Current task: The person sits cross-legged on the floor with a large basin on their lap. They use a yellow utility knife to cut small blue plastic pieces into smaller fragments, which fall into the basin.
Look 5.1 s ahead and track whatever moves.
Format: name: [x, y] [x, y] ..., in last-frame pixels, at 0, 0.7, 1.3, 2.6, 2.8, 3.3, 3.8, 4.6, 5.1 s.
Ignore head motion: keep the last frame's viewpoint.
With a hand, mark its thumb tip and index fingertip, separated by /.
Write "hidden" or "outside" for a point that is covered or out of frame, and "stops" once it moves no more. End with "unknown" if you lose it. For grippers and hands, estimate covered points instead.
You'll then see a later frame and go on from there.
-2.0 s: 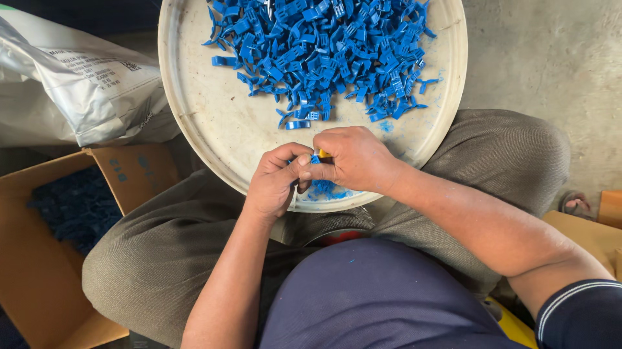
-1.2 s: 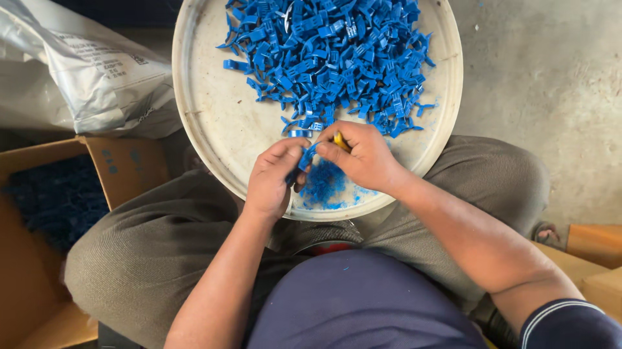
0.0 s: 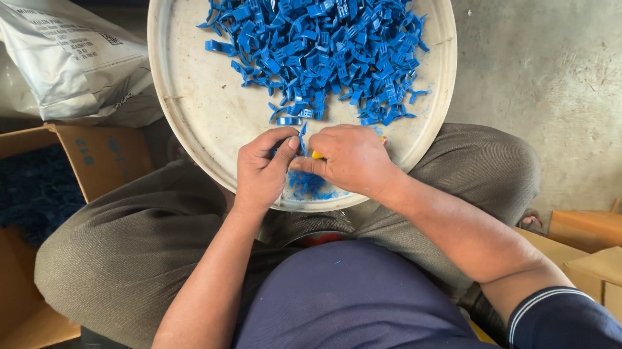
yellow utility knife: [319, 154] [351, 133] [352, 133] [324, 125] [334, 139] [323, 126] [318, 138] [314, 151] [325, 140]
blue plastic clip: [289, 121] [289, 121] [289, 121] [289, 121] [287, 122] [299, 134] [296, 142] [310, 152] [298, 148]
handful of blue plastic clips: hidden hidden hidden [243, 144] [246, 147] [253, 151] [263, 157] [271, 165] [270, 162]
left hand: [295, 143]/[297, 134] [295, 141]/[295, 134] [292, 142]/[293, 133] [266, 133]/[253, 138] [265, 127]/[260, 140] [273, 136]/[275, 133] [290, 145]/[296, 142] [296, 154]/[305, 154] [297, 151]/[299, 141]
right hand: [294, 168]/[324, 155] [301, 163]/[321, 142] [298, 163]/[325, 152] [312, 130]/[306, 114] [300, 153]/[286, 119] [304, 140]/[304, 130] [299, 163]/[305, 141] [292, 168]/[324, 153] [301, 148]/[313, 146]

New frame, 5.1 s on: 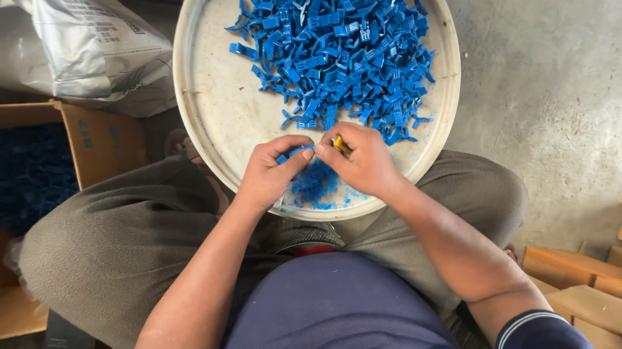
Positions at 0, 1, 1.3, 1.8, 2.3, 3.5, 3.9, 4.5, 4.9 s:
yellow utility knife: [340, 143] [331, 149] [333, 155] [331, 152] [334, 156] [326, 146] [327, 152] [364, 136] [364, 137]
blue plastic clip: [306, 150] [321, 156] [319, 153] [320, 157] [317, 151] [316, 143] [316, 144] [313, 137] [314, 137]
left hand: [310, 152]/[312, 142] [311, 154]/[314, 156] [311, 152]/[313, 155] [312, 154]/[315, 155] [309, 148]/[313, 148] [308, 148]/[311, 140] stops
right hand: [317, 149]/[327, 148] [309, 172]/[337, 151] [309, 167]/[342, 158] [309, 171]/[336, 157] [310, 163]/[338, 157] [304, 169]/[332, 146] [305, 168]/[335, 156] [312, 162]/[331, 136] [313, 163]/[336, 146]

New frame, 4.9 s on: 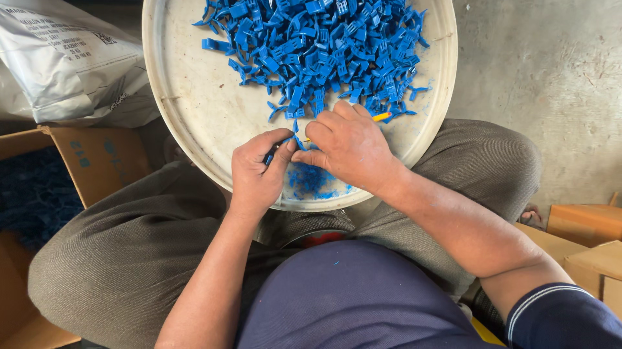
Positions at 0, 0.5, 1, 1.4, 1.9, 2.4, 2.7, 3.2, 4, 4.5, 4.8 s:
yellow utility knife: [348, 128] [350, 127] [319, 150] [316, 157] [323, 111] [324, 120] [322, 143] [316, 134] [315, 156] stops
blue plastic clip: [296, 135] [292, 134] [290, 141] [303, 176] [268, 142] hidden hidden hidden hidden hidden hidden
blue plastic clip: hidden hidden hidden hidden hidden [292, 126] [286, 145] [291, 149] [311, 164] stops
handful of blue plastic clips: [269, 157] [264, 157] [262, 157] [266, 157] [272, 157] [257, 141] [262, 154] [265, 152] [279, 163] stops
left hand: [293, 143]/[291, 136] [289, 142]/[287, 133] [287, 142]/[290, 137] [301, 158]/[308, 161] [281, 138]/[282, 130] [278, 133]/[277, 139] [272, 139]/[286, 127] [286, 142]/[296, 140] [303, 168]/[309, 170] stops
right hand: [299, 162]/[320, 141] [299, 162]/[328, 148] [296, 160]/[292, 140] [300, 168]/[305, 162] [304, 117]/[303, 103] [306, 124]/[311, 118] [300, 149]/[301, 141] [302, 158]/[304, 138] [298, 189]/[329, 158] [297, 191]/[322, 161] [297, 189]/[322, 159]

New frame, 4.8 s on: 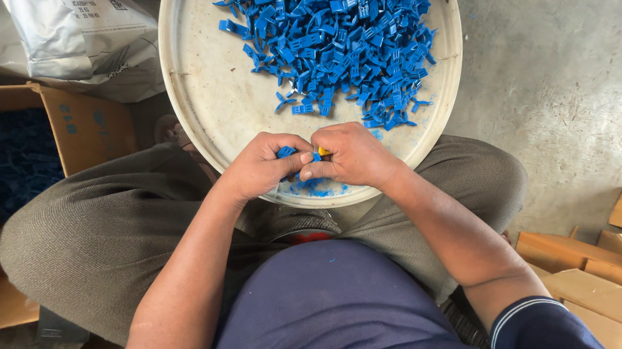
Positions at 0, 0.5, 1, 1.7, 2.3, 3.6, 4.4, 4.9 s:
yellow utility knife: [324, 150] [324, 152] [328, 153] [342, 122] [332, 131] [324, 144] [322, 144] [325, 149]
blue plastic clip: [316, 157] [315, 156] [313, 152] [305, 138] [299, 133] [314, 149] stops
handful of blue plastic clips: [286, 152] [284, 153] [283, 150] [269, 139] [267, 137] [279, 144] stops
left hand: [309, 161]/[313, 162] [308, 156]/[311, 161] [307, 152]/[311, 157] [291, 136]/[299, 127] [291, 132]/[295, 128] [303, 146]/[307, 152] stops
right hand: [302, 180]/[328, 155] [301, 177]/[330, 156] [299, 168]/[333, 156] [318, 130]/[320, 129] [307, 157]/[312, 119] [302, 165]/[334, 146] [300, 168]/[331, 150] [300, 163]/[329, 153]

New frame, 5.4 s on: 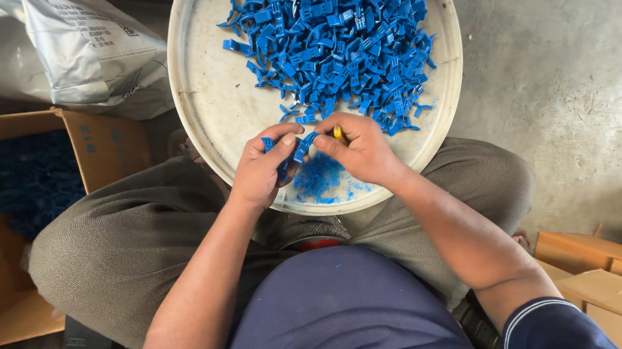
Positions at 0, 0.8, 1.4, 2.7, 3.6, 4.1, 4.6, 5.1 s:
yellow utility knife: [338, 134] [324, 143] [326, 156] [365, 131] [367, 131] [368, 129] [355, 127] [362, 125]
handful of blue plastic clips: [270, 147] [285, 154] [283, 153] [281, 154] [284, 154] [283, 152] [269, 153] [263, 176]
left hand: [293, 140]/[302, 136] [302, 152]/[308, 140] [303, 148]/[305, 138] [304, 146]/[303, 136] [304, 145]/[303, 138] [303, 143]/[301, 136] [285, 137]/[290, 125] [266, 161]/[254, 144]
right hand: [316, 144]/[319, 138] [301, 169]/[326, 143] [302, 170]/[334, 158] [307, 164]/[335, 140] [312, 162]/[336, 147] [312, 162]/[338, 149] [331, 133]/[334, 124] [347, 132]/[350, 119]

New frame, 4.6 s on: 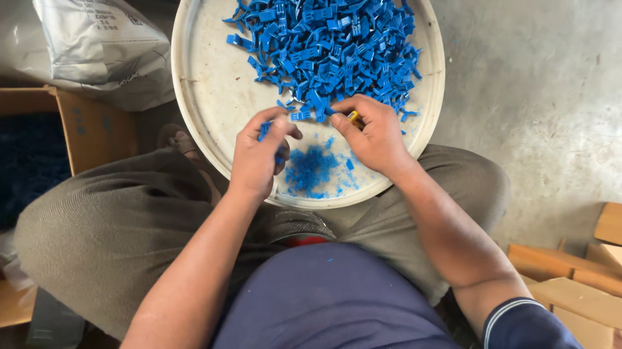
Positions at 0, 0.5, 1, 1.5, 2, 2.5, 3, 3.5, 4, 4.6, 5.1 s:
yellow utility knife: [354, 116] [359, 118] [347, 125] [390, 158] [398, 147] [374, 192] [363, 175] [354, 184] [352, 192] [356, 177] [354, 183]
handful of blue plastic clips: [268, 138] [261, 158] [284, 183] [270, 184] hidden hidden hidden hidden hidden hidden hidden
blue plastic clip: hidden hidden hidden [361, 151] [361, 142] [322, 171] [331, 179] [341, 188] [340, 188] [326, 174] [337, 184]
left hand: [285, 122]/[290, 113] [267, 142]/[255, 125] [263, 146]/[285, 158] [226, 133]/[265, 163] outside [319, 172]/[326, 164] [323, 177]/[332, 176] [333, 186]/[342, 189] [330, 185]/[339, 187] [328, 179]/[330, 169] [331, 184]/[337, 185]
right hand: [331, 121]/[334, 112] [345, 123]/[348, 111] [339, 128]/[340, 119] [364, 157]/[372, 151] [372, 147]/[376, 141] [348, 205]/[337, 198] [340, 204]/[349, 165] [329, 205]/[356, 187] [326, 202]/[359, 192] [339, 188]/[341, 190] [332, 206]/[350, 180]

